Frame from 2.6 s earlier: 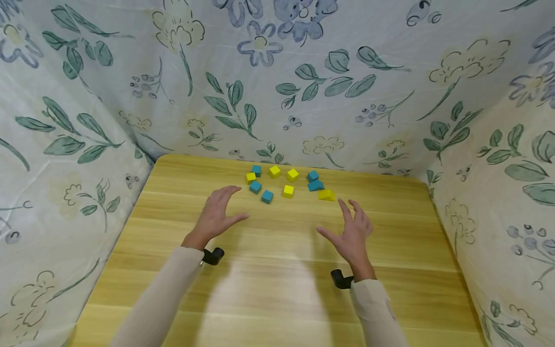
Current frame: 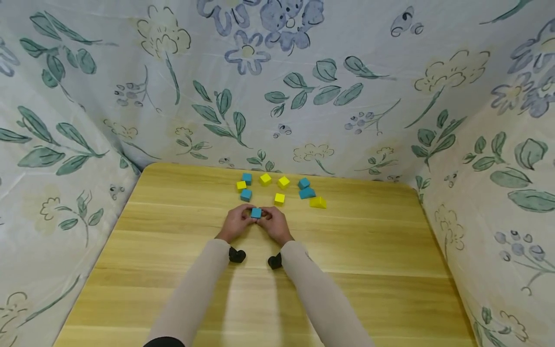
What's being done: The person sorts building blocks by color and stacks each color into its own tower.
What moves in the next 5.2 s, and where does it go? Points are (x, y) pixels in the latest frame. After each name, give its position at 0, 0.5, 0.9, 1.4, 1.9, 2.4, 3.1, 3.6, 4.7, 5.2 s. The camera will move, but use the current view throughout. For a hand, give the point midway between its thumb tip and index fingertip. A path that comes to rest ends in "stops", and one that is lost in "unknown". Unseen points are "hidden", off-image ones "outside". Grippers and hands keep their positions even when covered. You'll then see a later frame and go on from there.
blue cube block: (256, 213) (239, 224) (233, 229) stops
blue cube block: (246, 195) (246, 195) (246, 195) (246, 195) (246, 195) (246, 195) (246, 195) (246, 195) (246, 197) (247, 209)
left hand: (259, 214) (242, 225) (237, 230) stops
right hand: (262, 215) (244, 226) (238, 230) (239, 231) (240, 231) (246, 230) (256, 207) (253, 198) (251, 198) (252, 210)

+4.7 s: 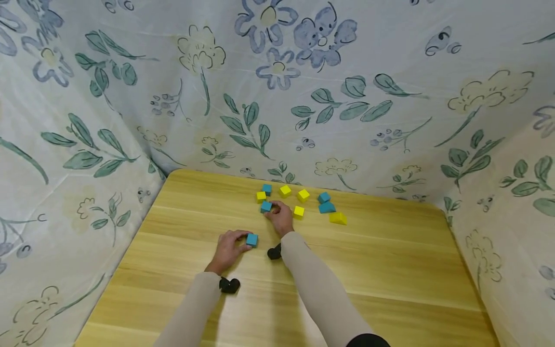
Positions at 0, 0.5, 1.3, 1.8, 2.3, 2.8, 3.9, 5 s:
blue cube block: (266, 207) (267, 219) (267, 240) (263, 242) stops
right hand: (271, 208) (271, 221) (271, 243) (268, 244) (267, 244) (268, 243) (309, 232) (331, 198)

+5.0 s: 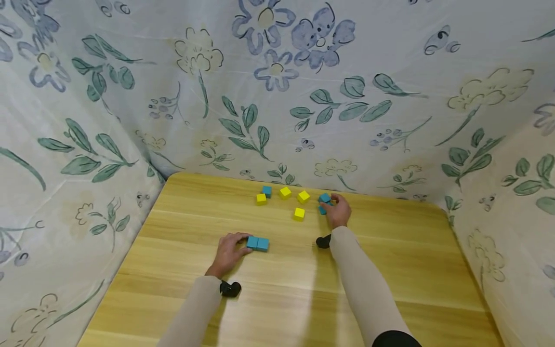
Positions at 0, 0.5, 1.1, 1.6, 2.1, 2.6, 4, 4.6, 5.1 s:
blue cube block: (324, 199) (324, 198) (325, 197) (328, 194) (320, 207) (308, 216) (265, 235) (254, 238) (253, 239)
right hand: (331, 199) (330, 199) (330, 198) (332, 196) (325, 208) (312, 218) (268, 236) (259, 241) (255, 241)

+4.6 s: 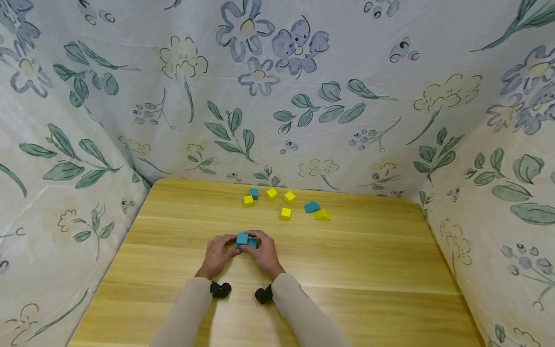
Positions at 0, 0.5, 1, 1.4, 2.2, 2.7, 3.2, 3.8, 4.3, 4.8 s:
right hand: (247, 240) (243, 241) (243, 241) (249, 239) (272, 229) (265, 211) (262, 196) stops

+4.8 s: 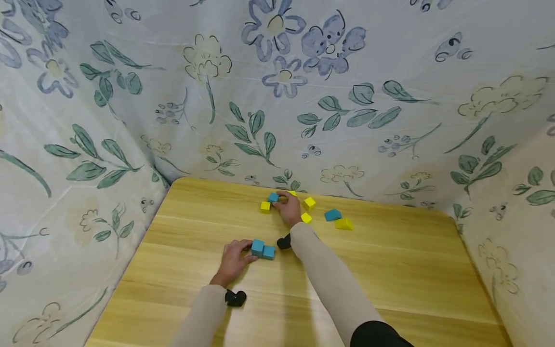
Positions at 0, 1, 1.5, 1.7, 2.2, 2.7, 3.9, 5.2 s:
blue cube block: (273, 198) (279, 219) (277, 236) (274, 242) (270, 248) stops
right hand: (278, 198) (284, 218) (284, 237) (280, 242) (275, 248) (275, 247) (275, 249) (346, 219)

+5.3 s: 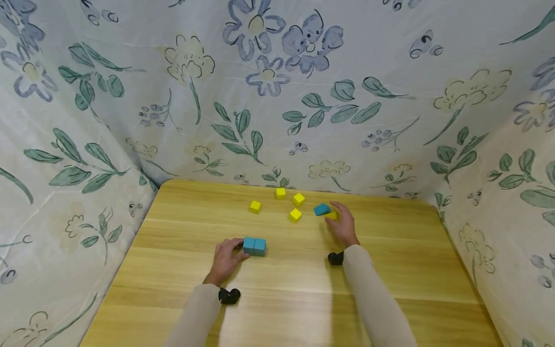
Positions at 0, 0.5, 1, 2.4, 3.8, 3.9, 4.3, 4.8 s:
blue triangular block: (322, 209) (321, 209) (320, 211) (318, 214) (279, 233) (277, 234) (266, 240) (255, 242)
right hand: (333, 211) (329, 209) (327, 211) (324, 215) (284, 232) (281, 234) (269, 239) (258, 242)

